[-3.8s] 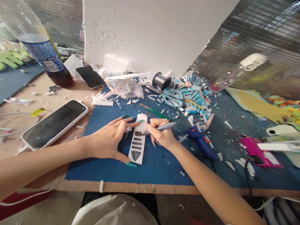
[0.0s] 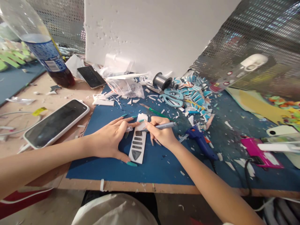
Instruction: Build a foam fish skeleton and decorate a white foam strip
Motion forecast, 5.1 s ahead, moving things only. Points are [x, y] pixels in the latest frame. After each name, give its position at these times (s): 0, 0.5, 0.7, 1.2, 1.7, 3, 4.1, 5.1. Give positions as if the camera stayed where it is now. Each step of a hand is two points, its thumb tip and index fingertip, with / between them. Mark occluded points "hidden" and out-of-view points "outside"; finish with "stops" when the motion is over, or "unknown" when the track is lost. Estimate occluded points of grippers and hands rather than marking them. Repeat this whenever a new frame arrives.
left hand: [131, 161]/[137, 128] [131, 160]/[137, 128] [131, 161]/[136, 129] [131, 161]/[135, 130] [131, 161]/[136, 129] [131, 162]/[138, 126] [135, 166]/[138, 127] [135, 165]/[136, 128]

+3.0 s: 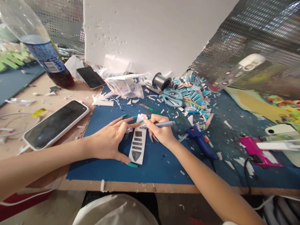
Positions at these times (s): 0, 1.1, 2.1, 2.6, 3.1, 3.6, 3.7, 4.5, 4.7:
left hand: [131, 162]/[138, 127] [136, 166]/[137, 128] stops

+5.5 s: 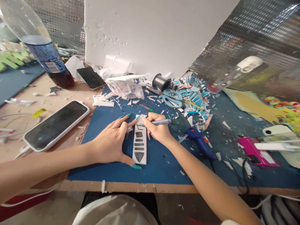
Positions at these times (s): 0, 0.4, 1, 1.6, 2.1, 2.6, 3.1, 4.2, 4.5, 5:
right hand: [143, 118]/[153, 127] [146, 120]/[155, 128] [146, 119]/[156, 129] [149, 116]/[159, 126] [151, 116]/[161, 126] [148, 119]/[159, 128] [148, 116]/[158, 128] [147, 118]/[157, 130] [142, 119]/[153, 130] [142, 118]/[153, 128]

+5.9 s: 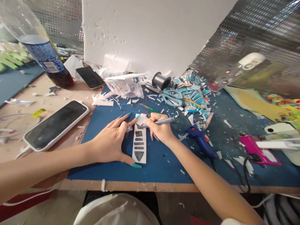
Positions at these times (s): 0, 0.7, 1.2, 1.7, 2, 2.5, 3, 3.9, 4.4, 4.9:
white foam strip with fish skeleton drawing: [140, 139] [140, 139] [140, 139] [140, 139] [140, 139] [140, 139] [140, 139] [140, 139] [140, 139] [134, 134]
gray marker pen: [159, 122] [160, 123] [159, 124] [161, 123] [162, 123] [160, 123] [161, 123] [163, 122] [168, 117] [161, 114]
small translucent marker cap: [129, 129] [129, 129] [129, 129] [129, 129] [129, 129] [129, 129] [129, 129] [129, 129] [129, 129] [124, 122]
left hand: [136, 165]/[136, 123] [135, 165]/[137, 124] [135, 165]/[137, 124] [136, 166]/[135, 124] [135, 165]/[136, 122] [135, 166]/[136, 123] [135, 165]/[136, 121] [135, 165]/[137, 123] [134, 166]/[136, 125] [127, 153]/[131, 122]
right hand: [145, 118]/[156, 127] [145, 118]/[157, 128] [145, 119]/[156, 128] [147, 119]/[157, 128] [147, 118]/[158, 128] [146, 117]/[156, 128] [147, 116]/[157, 128] [150, 115]/[160, 125] [155, 107]/[159, 115] [153, 109]/[149, 105]

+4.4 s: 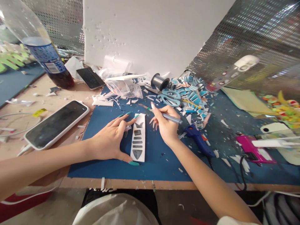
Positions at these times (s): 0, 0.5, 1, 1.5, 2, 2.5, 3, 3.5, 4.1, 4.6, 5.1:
white foam strip with fish skeleton drawing: [139, 137] [133, 133] [134, 131] [136, 131] [134, 127] [132, 127] [131, 126] [132, 126] [132, 126] [126, 129] [126, 129]
gray marker pen: [166, 116] [161, 114] [164, 113] [172, 108] [163, 109] [156, 111] [155, 111] [155, 111] [154, 107] [141, 122] [138, 137]
small translucent marker cap: [128, 128] [123, 121] [124, 124] [127, 128] [121, 123] [119, 122] [119, 122] [119, 122] [121, 121] [122, 126] hidden
left hand: [133, 164]/[135, 125] [126, 152]/[130, 121] [127, 152]/[130, 126] [137, 155]/[131, 125] [130, 142]/[124, 131] [129, 138]/[121, 129] [129, 138]/[122, 129] [129, 138]/[122, 129] [129, 137]/[125, 124] [126, 135]/[124, 131] [116, 132]/[119, 139]
right hand: [154, 107]/[157, 115] [151, 108]/[148, 105] [155, 105]/[152, 104] [158, 95]/[154, 104] [145, 101]/[156, 114] [145, 106]/[154, 115] [144, 107]/[153, 115] [144, 107]/[153, 115] [158, 98]/[152, 109] [138, 116]/[139, 120] [144, 134]/[153, 147]

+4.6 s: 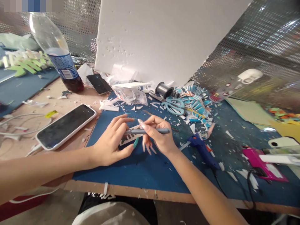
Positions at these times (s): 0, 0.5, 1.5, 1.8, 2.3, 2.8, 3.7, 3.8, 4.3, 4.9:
white foam strip with fish skeleton drawing: [131, 136] [131, 136] [139, 131] [139, 130] [139, 139] [141, 141] [137, 140] stops
gray marker pen: [149, 131] [145, 145] [160, 99] [162, 111] stops
green craft knife: [161, 121] [161, 121] [161, 121] [163, 120] [163, 135] [170, 139] [160, 122] [161, 124] [152, 132] [148, 131]
left hand: [131, 141]/[129, 137] [123, 138]/[125, 145] [128, 136]/[127, 117] [130, 136]/[129, 118] [136, 152]/[133, 129] [135, 160]/[137, 136] [128, 169]/[139, 119] [129, 168]/[140, 119] stops
right hand: [144, 124]/[145, 128] [150, 142]/[157, 155] [171, 113]/[163, 103] [157, 121]/[156, 113] [160, 124]/[161, 116] [160, 123]/[164, 131] [154, 123]/[158, 126] [158, 126]/[158, 129] [159, 133]/[150, 128] [159, 133]/[142, 128]

